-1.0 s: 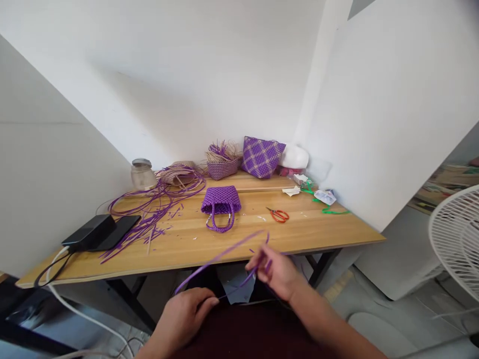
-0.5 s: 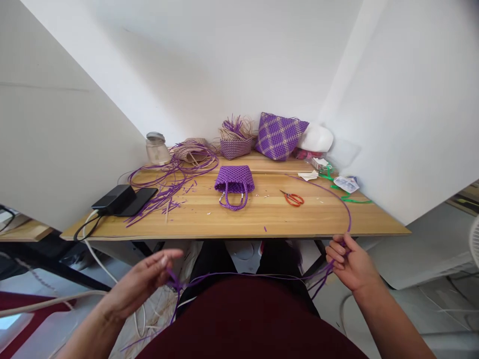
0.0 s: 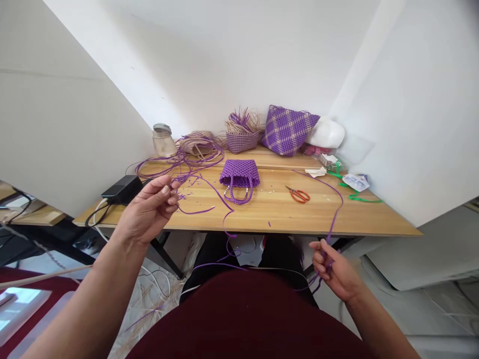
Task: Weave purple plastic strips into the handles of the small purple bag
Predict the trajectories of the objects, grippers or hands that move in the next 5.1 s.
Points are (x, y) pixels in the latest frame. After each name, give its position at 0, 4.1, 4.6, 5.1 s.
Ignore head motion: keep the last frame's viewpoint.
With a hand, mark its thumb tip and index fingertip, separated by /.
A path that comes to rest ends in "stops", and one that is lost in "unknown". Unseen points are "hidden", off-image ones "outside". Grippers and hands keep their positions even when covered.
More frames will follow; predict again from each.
bunch of long purple plastic strips: (231, 234) hidden (245, 201) (268, 171)

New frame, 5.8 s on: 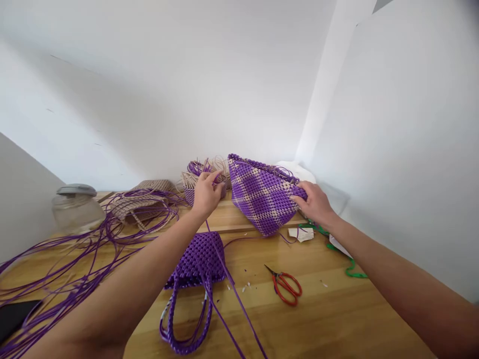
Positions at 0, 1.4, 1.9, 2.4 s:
large purple and beige plaid woven bag: (263, 196) (271, 216) (266, 217) (265, 225)
bunch of long purple plastic strips: (225, 279) (248, 314) (249, 315) (268, 332)
long purple plastic strips: hidden (304, 139) (316, 245) outside
left hand: (223, 184)/(223, 172) (239, 185)/(239, 184) (234, 185)/(233, 184) (228, 181)/(227, 183)
right hand: (292, 196)/(294, 191) (322, 111)/(346, 123) unknown

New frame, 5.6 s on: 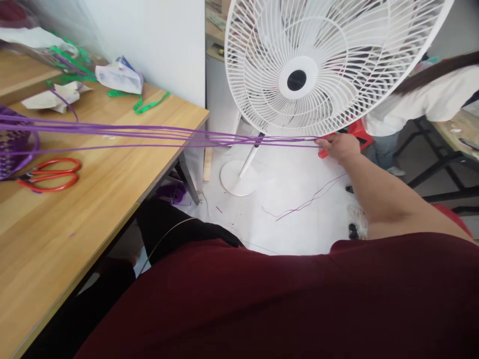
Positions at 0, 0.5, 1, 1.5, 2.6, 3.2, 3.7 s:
bunch of long purple plastic strips: hidden hidden (58, 210) outside outside hidden outside
long purple plastic strips: hidden hidden (96, 197) outside hidden outside hidden

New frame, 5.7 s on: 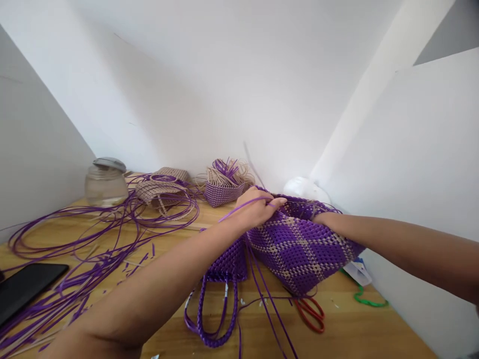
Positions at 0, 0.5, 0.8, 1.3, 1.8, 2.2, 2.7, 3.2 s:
large purple and beige plaid woven bag: (299, 246) (306, 247) (310, 247) (314, 244) (298, 212) (290, 196) (300, 202) (271, 206)
bunch of long purple plastic strips: (268, 304) (264, 314) (277, 335) (278, 341) (279, 323) (266, 306) outside outside
left hand: (284, 197)/(274, 208) (282, 211)/(268, 202) (277, 199)/(275, 195) (278, 194)/(279, 194) (259, 212)/(266, 224) (251, 226)/(254, 238) (280, 264)/(275, 268) (227, 284)/(224, 282)

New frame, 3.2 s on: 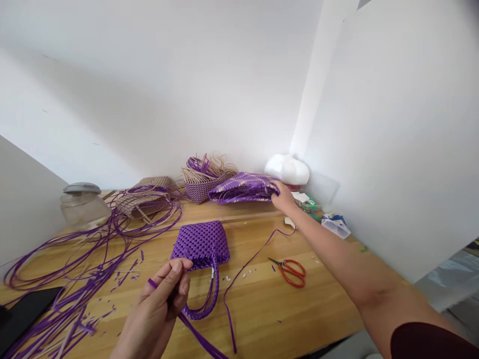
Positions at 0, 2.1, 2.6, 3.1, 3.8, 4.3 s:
bunch of long purple plastic strips: (193, 331) hidden hidden hidden outside outside
right hand: (273, 195)/(269, 181) (318, 209)/(299, 218) unknown

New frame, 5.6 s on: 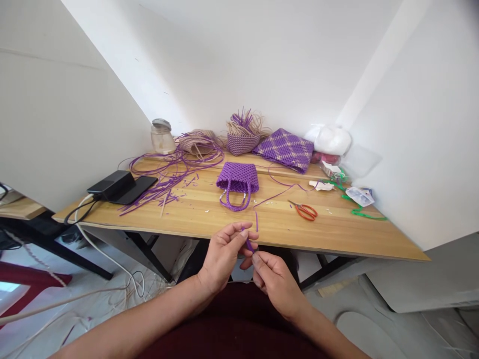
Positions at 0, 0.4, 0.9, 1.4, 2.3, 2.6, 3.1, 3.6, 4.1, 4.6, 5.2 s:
bunch of long purple plastic strips: (250, 247) (246, 243) (279, 228) (281, 224) (282, 223) (283, 222) (282, 219) (283, 220) (284, 223) (283, 226) (286, 236)
left hand: (249, 230)/(250, 224) (245, 224)/(247, 223) (251, 187)/(248, 184) (246, 183)/(244, 187) (247, 185)/(250, 186) (246, 183)/(250, 186) (248, 186)/(250, 188) (252, 187)/(250, 189) (249, 190)/(249, 191) (252, 190)/(249, 194) (253, 194)/(252, 203)
right hand: (252, 254)/(244, 270) (246, 247)/(241, 265) (267, 194)/(266, 204) (252, 181)/(250, 178) (249, 186)/(250, 183) (251, 188)/(250, 183) (254, 189)/(249, 183) (256, 190)/(251, 182) (256, 190)/(250, 182) (253, 189)/(246, 179) (253, 187)/(246, 179)

